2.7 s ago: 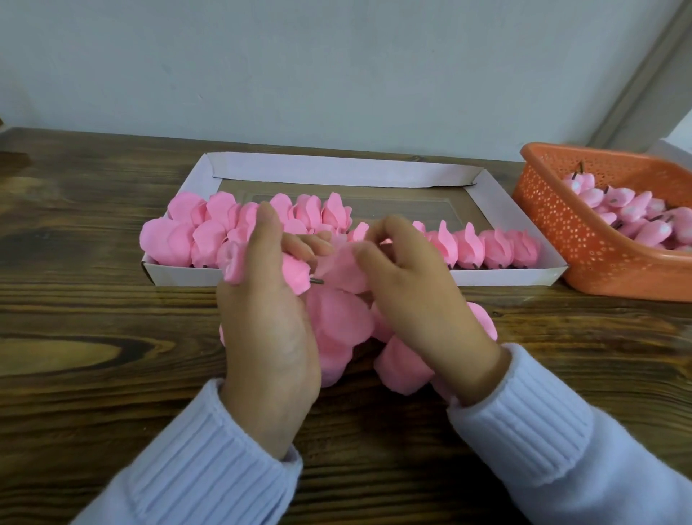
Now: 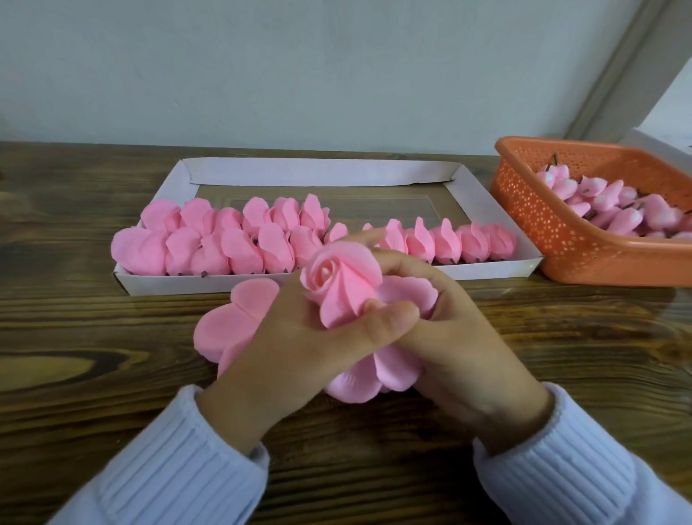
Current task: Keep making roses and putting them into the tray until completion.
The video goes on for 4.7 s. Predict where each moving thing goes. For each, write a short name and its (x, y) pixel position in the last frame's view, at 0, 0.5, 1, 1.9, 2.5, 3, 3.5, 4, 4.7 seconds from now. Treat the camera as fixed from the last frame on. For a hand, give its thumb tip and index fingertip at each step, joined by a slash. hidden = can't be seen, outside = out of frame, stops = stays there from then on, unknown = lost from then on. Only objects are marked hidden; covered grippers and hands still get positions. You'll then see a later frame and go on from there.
pink foam rose: (339, 281) (334, 303) (325, 283) (308, 270) (350, 299) (348, 302) (352, 303) (331, 289) (324, 283)
pink five-petal foam sheet: (381, 341) (385, 354) (376, 337) (362, 314) (381, 317) (390, 311) (394, 312) (374, 309) (379, 318)
right hand: (357, 311)/(363, 323) (353, 353)/(359, 342) (363, 306)/(342, 280) (387, 282)/(390, 282) (374, 275)/(378, 275) (396, 263)/(400, 279) (391, 272)/(395, 273) (389, 276)/(388, 253) (352, 309)/(382, 254)

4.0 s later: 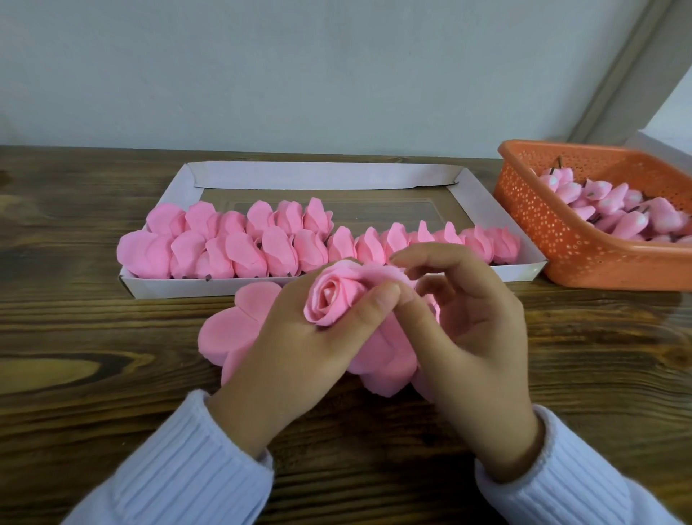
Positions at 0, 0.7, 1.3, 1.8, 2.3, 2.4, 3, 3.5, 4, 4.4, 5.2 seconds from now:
pink foam rose: (335, 293) (328, 288) (335, 309) (351, 310) (355, 307) (355, 308) (368, 328) (317, 278) (335, 288) (335, 286) (361, 310)
pink five-petal foam sheet: (378, 314) (383, 323) (387, 353) (381, 308) (383, 313) (382, 314) (392, 347) (374, 300) (386, 291) (388, 296) (397, 311)
left hand: (395, 290)/(424, 289) (388, 285)/(403, 282) (412, 332)/(436, 297) (419, 313)/(420, 254) (427, 328)/(423, 247) (425, 332)/(417, 247) (431, 353)/(451, 283) (392, 281)/(411, 248) (416, 292)/(394, 220) (398, 288)/(416, 255) (429, 342)/(414, 293)
right hand: (393, 280)/(392, 258) (356, 314)/(386, 259) (364, 319)/(338, 293) (387, 285)/(382, 267) (386, 290)/(379, 280) (384, 288)/(370, 278) (392, 289)/(370, 303) (393, 275)/(373, 277) (396, 270)/(393, 275) (406, 270)/(404, 271) (398, 277)/(401, 288)

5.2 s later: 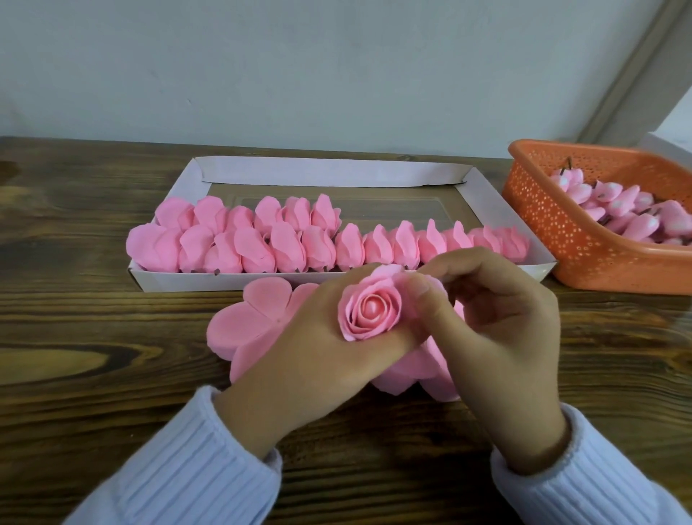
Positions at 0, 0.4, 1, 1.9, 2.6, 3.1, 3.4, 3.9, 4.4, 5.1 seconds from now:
pink foam rose: (372, 306) (338, 278) (346, 279) (358, 295) (349, 283) (362, 293) (366, 297) (335, 275) (349, 284) (349, 283)
pink five-petal foam sheet: (409, 308) (389, 297) (393, 309) (397, 336) (405, 289) (409, 291) (414, 297) (378, 286) (390, 303) (397, 310)
left hand: (440, 340)/(426, 291) (418, 284)/(410, 287) (401, 283)/(415, 293) (426, 305)/(441, 266) (418, 277)/(429, 296) (441, 312)/(426, 326) (430, 311)/(427, 314) (397, 271)/(402, 292) (438, 284)/(414, 283) (416, 286)/(434, 270)
right hand: (411, 274)/(413, 285) (428, 260)/(412, 249) (365, 308)/(368, 258) (377, 304)/(350, 293) (404, 277)/(407, 281) (420, 272)/(425, 294) (427, 273)/(435, 303) (419, 277)/(417, 260) (385, 311)/(377, 273) (394, 290)/(360, 274)

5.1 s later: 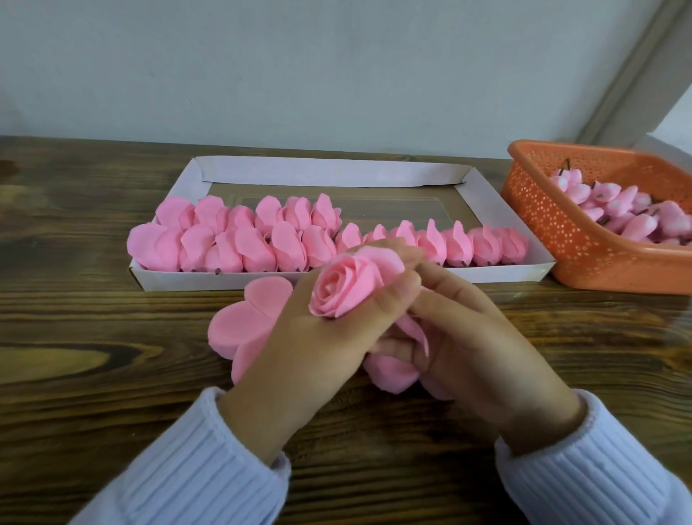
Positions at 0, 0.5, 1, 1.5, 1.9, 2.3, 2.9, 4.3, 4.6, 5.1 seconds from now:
pink foam rose: (350, 281) (356, 286) (377, 297) (354, 283) (342, 274) (326, 266) (356, 285) (339, 291) (329, 289) (344, 296)
pink five-petal foam sheet: (398, 308) (410, 281) (407, 288) hidden hidden hidden hidden hidden hidden hidden
left hand: (417, 284)/(434, 269) (425, 291)/(428, 285) (456, 322)/(438, 304) (426, 309)/(423, 291) (418, 291)/(418, 277) (392, 272)/(384, 274) (423, 293)/(435, 277) (414, 288)/(418, 308) (404, 280)/(405, 302) (412, 293)/(419, 316)
right hand: (395, 289)/(361, 273) (403, 280)/(415, 273) (449, 258)/(435, 262) (397, 281)/(382, 289) (370, 300)/(361, 307) (374, 305)/(374, 332) (379, 288)/(341, 314) (379, 304)/(336, 311) (370, 307)/(333, 289) (380, 296)/(342, 323)

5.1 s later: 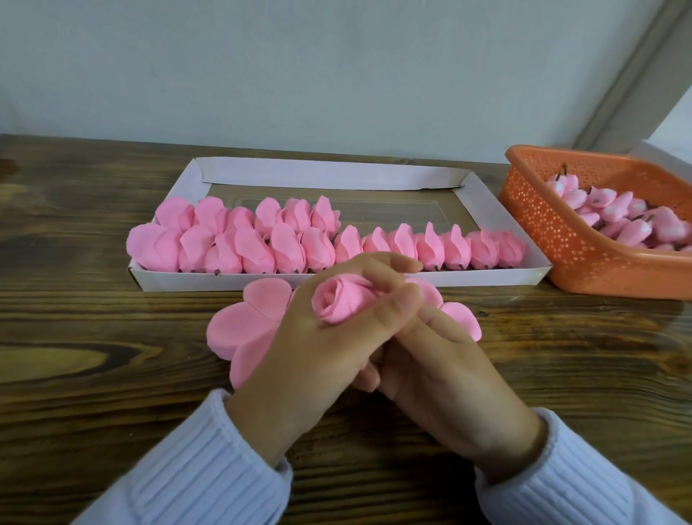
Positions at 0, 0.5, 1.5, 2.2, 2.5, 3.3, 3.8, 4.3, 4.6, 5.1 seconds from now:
pink foam rose: (344, 298) (327, 290) (321, 276) (346, 209) (346, 216) (352, 216) stops
pink foam bud with stem: hidden hidden hidden hidden hidden hidden hidden hidden (627, 158) (477, 249)
left hand: (410, 296)/(417, 319) (404, 275)/(387, 314) (273, 200)/(312, 204) (236, 240)/(269, 236) (240, 241)/(270, 238) (270, 242)/(284, 236) (286, 248)/(292, 245) (291, 254)/(296, 243) (296, 256)/(300, 243) (330, 264)/(339, 258)
right hand: (379, 298)/(340, 325) (346, 324)/(348, 302) (332, 294)/(328, 290) (351, 210)/(350, 206) (349, 209)/(352, 214) (544, 150)/(548, 143) (603, 234)/(608, 226) (593, 246)/(607, 245) (608, 148)/(638, 180) (469, 251)/(458, 249)

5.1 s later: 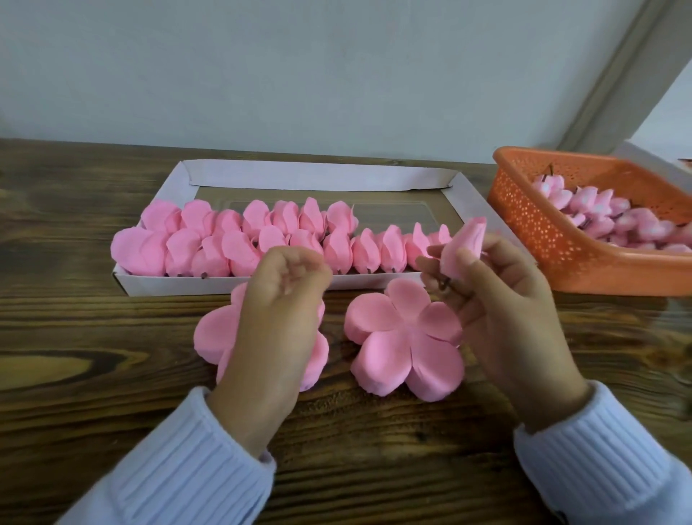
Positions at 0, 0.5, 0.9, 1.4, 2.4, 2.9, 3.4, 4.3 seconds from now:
pink foam bud with stem: (463, 249) (452, 261) (451, 261) (452, 262) (448, 271) (459, 268) (471, 267) (413, 296)
pink five-petal foam sheet: (408, 330) (408, 330) (408, 329) (408, 329) (389, 321) (402, 312) (391, 297) (385, 310)
left hand: (318, 266)/(327, 260) (360, 319)/(367, 303) (363, 318)/(369, 300) (366, 316)/(380, 304) (373, 261)/(368, 281) (406, 313)/(406, 319) (371, 301)/(375, 286) (375, 320)/(393, 290)
right hand: (455, 251)/(444, 249) (444, 254)/(432, 259) (451, 259)/(431, 254) (448, 258)/(432, 258) (434, 276)/(427, 266) (436, 279)/(443, 257) (439, 273)/(462, 252) (396, 305)/(403, 273)

